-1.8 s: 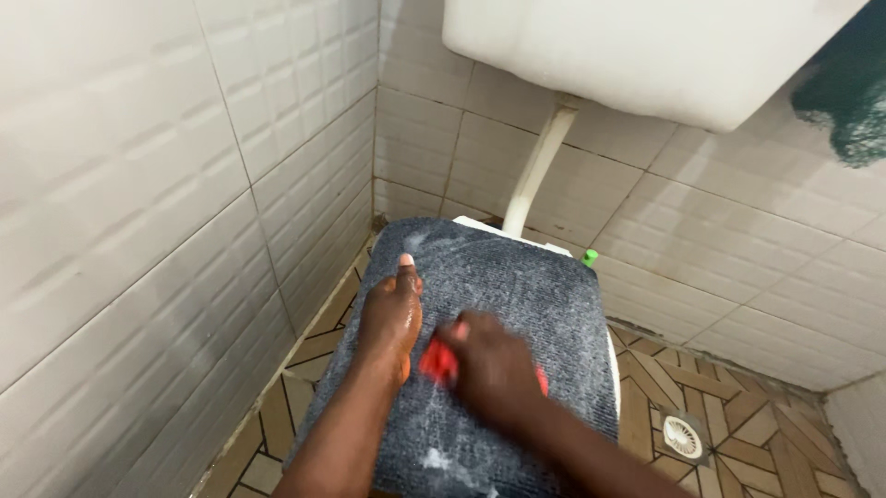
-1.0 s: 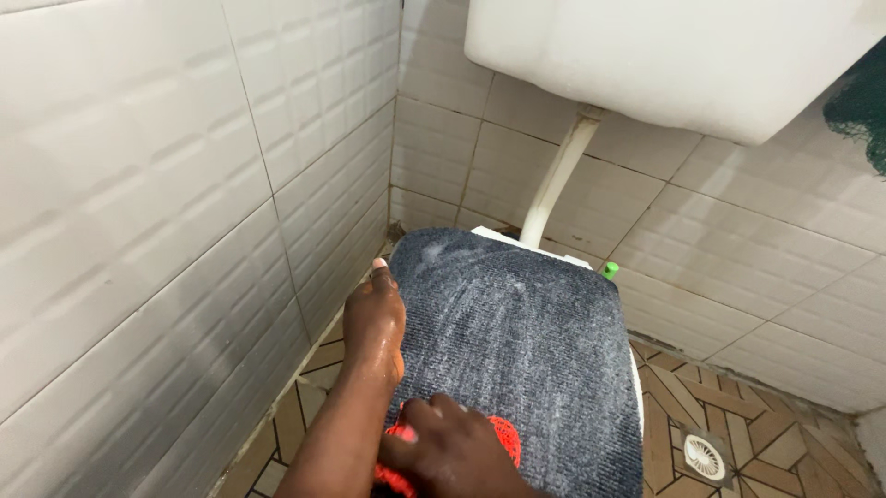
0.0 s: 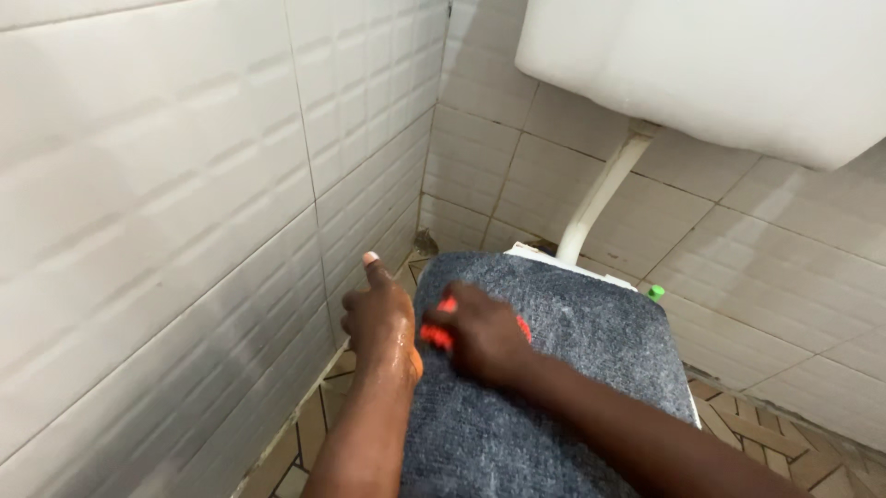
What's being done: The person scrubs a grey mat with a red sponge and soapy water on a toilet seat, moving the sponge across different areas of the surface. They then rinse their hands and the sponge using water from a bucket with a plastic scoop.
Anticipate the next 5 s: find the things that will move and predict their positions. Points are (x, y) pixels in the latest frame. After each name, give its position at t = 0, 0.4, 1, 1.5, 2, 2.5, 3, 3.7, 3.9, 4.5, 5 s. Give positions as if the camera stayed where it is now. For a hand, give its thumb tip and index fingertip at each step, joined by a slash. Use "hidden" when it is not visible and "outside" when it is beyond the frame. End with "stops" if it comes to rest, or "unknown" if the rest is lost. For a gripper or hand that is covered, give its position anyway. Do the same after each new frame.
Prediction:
red mesh sponge: (471, 328) (469, 343) (632, 359) outside outside outside (684, 465) (694, 422) outside (682, 467) outside
left hand: (368, 256)/(360, 298) (372, 257)/(377, 297) (545, 367)/(488, 336) (548, 369)/(492, 321) (565, 397)/(512, 328) (565, 392)/(515, 328) (574, 402)/(509, 329) (573, 399)/(510, 329) (574, 404)/(515, 328) (569, 408)/(510, 333) (576, 404)/(516, 329)
right hand: (447, 335)/(429, 318) (422, 343)/(416, 325) (624, 357)/(627, 338) outside outside outside (677, 447)/(705, 449) (683, 406)/(705, 403) (666, 497)/(697, 492) (686, 421)/(708, 419) outside

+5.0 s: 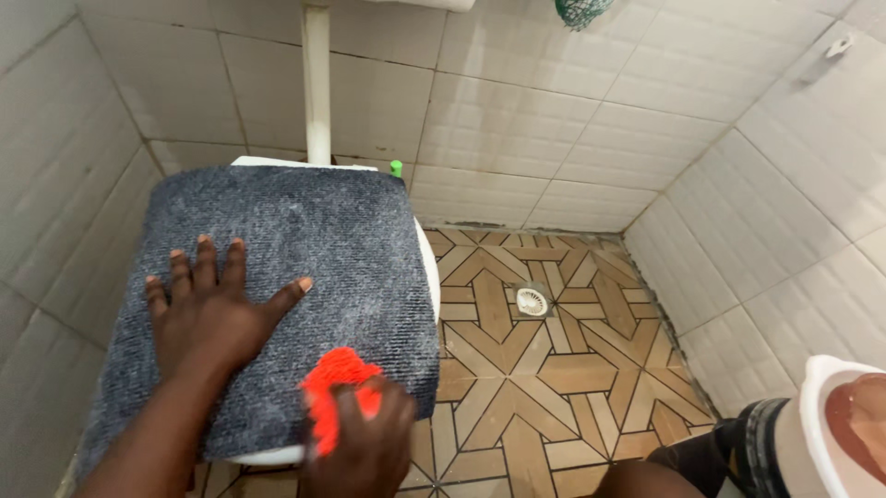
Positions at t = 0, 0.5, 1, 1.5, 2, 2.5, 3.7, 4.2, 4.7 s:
red mesh sponge: (342, 393) (424, 387) (310, 394) (391, 380) (314, 391) (284, 416) (399, 223) (342, 308) (377, 183)
left hand: (304, 286)/(232, 240) (304, 281)/(232, 241) (297, 284)/(227, 247) (297, 277)/(231, 240) (291, 279)/(228, 243) (290, 281)/(229, 244) (273, 272)/(222, 241) (255, 271)/(222, 243) (255, 267)/(219, 240)
right hand: (319, 408)/(342, 381) (447, 333)/(433, 325) (278, 410)/(303, 389) (379, 335)/(398, 340) (293, 407)/(324, 413) (219, 434)/(229, 419) (371, 188)/(384, 169) (322, 325)/(319, 296) (361, 163)/(369, 155)

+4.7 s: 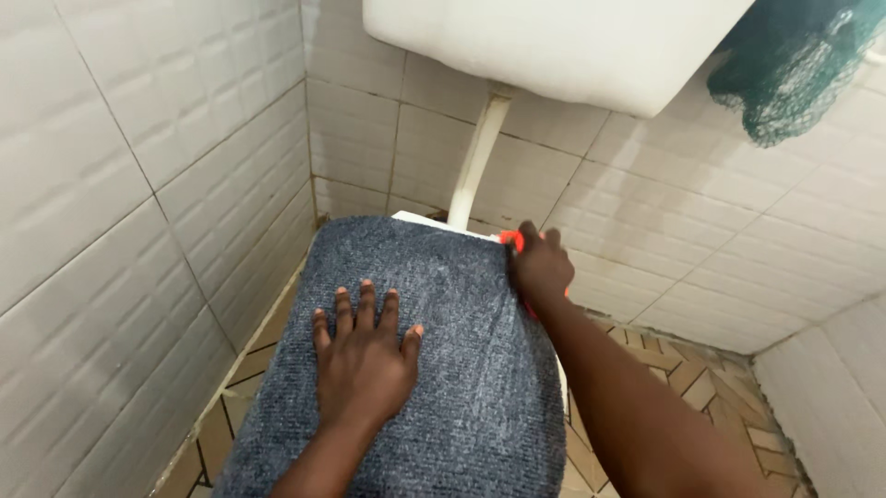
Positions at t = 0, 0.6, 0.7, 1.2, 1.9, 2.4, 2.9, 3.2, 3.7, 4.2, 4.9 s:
red mesh sponge: (523, 263) (531, 272) (537, 277) (491, 360) (496, 301) (449, 351) (511, 316) (561, 402) (568, 400) (576, 386) (694, 347)
grey ribbed mat: (411, 365) (411, 365) (411, 365) (411, 365) (411, 365) (411, 365) (411, 365) (411, 365) (412, 371) (422, 369) (485, 372)
left hand: (415, 330)/(387, 294) (416, 327)/(387, 291) (416, 327)/(387, 291) (414, 327)/(384, 292) (413, 324)/(386, 288) (411, 324)/(385, 287) (411, 322)/(385, 287) (416, 326)/(388, 288) (418, 334)/(389, 294) (422, 328)/(393, 288) (451, 324)/(423, 286)
right hand: (514, 241)/(522, 234) (528, 259)/(543, 249) (524, 239)/(532, 250) (478, 365)/(482, 332) (471, 301)/(480, 280) (447, 361)/(450, 340) (499, 302)/(514, 273) (550, 355)/(540, 353) (568, 343)/(551, 348) (576, 335)/(553, 333) (692, 308)/(699, 303)

